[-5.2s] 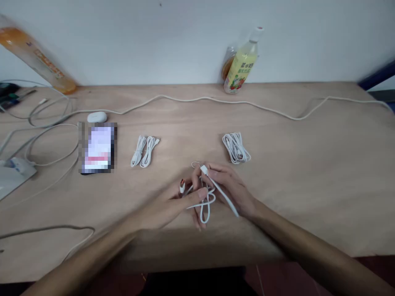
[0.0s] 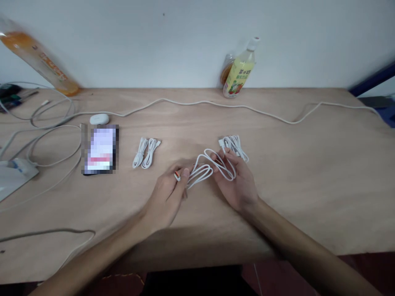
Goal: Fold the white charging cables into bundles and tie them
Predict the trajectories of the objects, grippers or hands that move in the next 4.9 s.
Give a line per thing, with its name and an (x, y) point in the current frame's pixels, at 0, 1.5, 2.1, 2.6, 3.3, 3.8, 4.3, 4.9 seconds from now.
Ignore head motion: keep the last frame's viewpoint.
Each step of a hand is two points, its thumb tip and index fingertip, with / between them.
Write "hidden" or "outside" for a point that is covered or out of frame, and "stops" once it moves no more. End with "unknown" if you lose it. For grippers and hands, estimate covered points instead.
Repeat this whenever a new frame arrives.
white USB charging cable: (205, 168) (207, 175) (204, 176) (204, 172) (201, 170) (201, 170) (197, 169) (192, 169)
left hand: (189, 168)/(197, 180) (209, 190)/(196, 205) (203, 179)/(209, 182) (210, 189)/(193, 188) (201, 174)/(184, 175) (196, 170)/(200, 161) (186, 161)/(194, 158) (184, 161)/(193, 154)
right hand: (222, 153)/(222, 158) (214, 161)/(215, 169) (221, 162)/(222, 169) (224, 162)/(225, 166) (220, 162)/(221, 167) (218, 161)/(219, 164) (213, 160)/(212, 160) (200, 169)/(196, 158)

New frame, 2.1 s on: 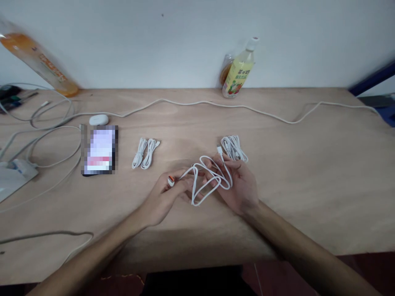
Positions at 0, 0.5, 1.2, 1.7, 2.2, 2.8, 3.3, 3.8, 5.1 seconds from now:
white USB charging cable: (204, 177) (203, 173) (200, 171) (201, 170) (196, 169) (192, 170) (191, 170) (195, 172) (196, 182)
left hand: (202, 180)/(209, 182) (209, 190)/(193, 189) (201, 174)/(183, 175) (195, 170)/(199, 162) (185, 161)/(193, 158) (183, 161)/(192, 155) (183, 161)/(191, 154) (188, 163)/(196, 157) (211, 190)/(214, 186)
right hand: (221, 162)/(221, 169) (223, 162)/(224, 166) (220, 163)/(220, 167) (217, 162)/(219, 165) (212, 160)/(211, 160) (199, 170)/(195, 158) (196, 173)/(193, 162) (194, 174)/(194, 163) (190, 192)/(193, 173)

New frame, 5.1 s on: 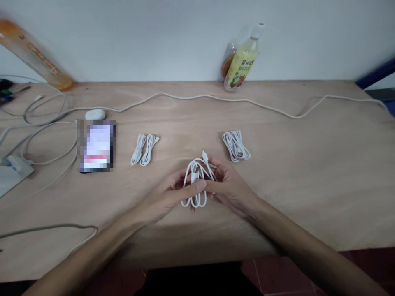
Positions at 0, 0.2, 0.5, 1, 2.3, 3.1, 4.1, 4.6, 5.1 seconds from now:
white USB charging cable: (197, 179) (199, 178) (200, 179) (199, 176) (191, 168) (188, 168) (194, 166) stops
left hand: (212, 187)/(215, 183) (215, 197)/(212, 188) (211, 194)/(215, 192) (203, 171)/(208, 187) (174, 154)/(191, 142) (173, 153)/(188, 142) (188, 160)/(189, 141) (186, 157)/(189, 140) (179, 152)/(182, 138)
right hand: (191, 189)/(194, 169) (189, 189)/(192, 171) (189, 189)/(193, 176) (198, 167)/(194, 169) (207, 154)/(199, 158) (198, 164)/(197, 165) (208, 155)/(206, 154) (207, 154)/(204, 154) (212, 151)/(203, 151)

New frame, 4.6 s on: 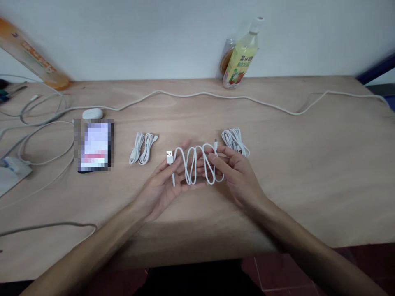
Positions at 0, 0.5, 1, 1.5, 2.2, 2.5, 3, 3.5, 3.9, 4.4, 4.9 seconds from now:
white USB charging cable: (193, 164) (193, 162) (193, 162) (194, 163) (193, 166) (191, 165) (191, 162) (191, 162) (192, 163) (187, 162) (184, 161)
left hand: (185, 156)/(188, 138) (178, 151)/(181, 136) (177, 152)/(184, 138) (176, 153)/(191, 143) (178, 156)/(195, 147) (177, 155)/(191, 144) (175, 154)/(189, 142) (173, 153)/(188, 141) (172, 152)/(187, 141) (169, 149)/(181, 136) (164, 149)/(174, 132)
right hand: (206, 152)/(203, 153) (211, 150)/(202, 150) (210, 148)/(202, 149) (212, 146)/(205, 153) (209, 151)/(205, 151) (213, 148)/(201, 153) (213, 150)/(208, 147) (213, 150)/(209, 143) (208, 153)/(209, 143) (203, 160)/(204, 151) (205, 155)/(199, 161)

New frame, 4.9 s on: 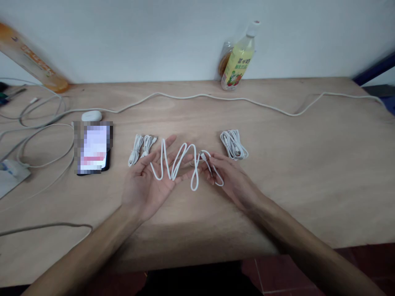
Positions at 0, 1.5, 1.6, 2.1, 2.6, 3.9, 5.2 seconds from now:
left hand: (162, 151)/(173, 134) (167, 154)/(178, 140) (167, 154)/(178, 141) (165, 153)/(176, 140) (160, 154)/(175, 140) (167, 154)/(180, 140) (171, 155)/(185, 147)
right hand: (203, 157)/(198, 163) (203, 159)/(199, 159) (204, 156)/(201, 162) (198, 162)/(197, 182) (196, 165)/(208, 194) (204, 165)/(203, 165) (218, 149)/(215, 153)

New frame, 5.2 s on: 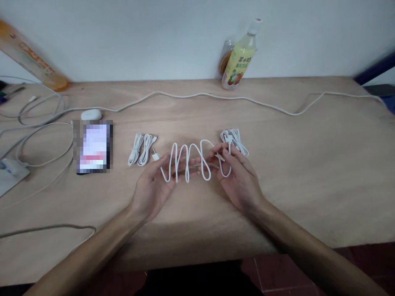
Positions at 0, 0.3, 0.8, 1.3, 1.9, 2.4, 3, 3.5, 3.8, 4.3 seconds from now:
white USB charging cable: (189, 162) (187, 162) (186, 162) (184, 160) (185, 159) (186, 159) (186, 160) (186, 161) (186, 162) (178, 168)
left hand: (171, 154)/(185, 146) (171, 154)/(183, 146) (170, 153)/(181, 145) (166, 153)/(178, 148) (166, 152)/(177, 148) (166, 152)/(179, 144) (166, 152)/(180, 140) (165, 152)/(178, 140) (172, 153)/(185, 143) (203, 182)/(199, 174)
right hand: (218, 148)/(215, 152) (216, 148)/(211, 154) (216, 148)/(207, 151) (218, 148)/(209, 148) (222, 145)/(210, 145) (223, 144)/(210, 139) (219, 146)/(209, 139) (223, 141)/(208, 143) (212, 154)/(201, 142) (207, 190)/(183, 157)

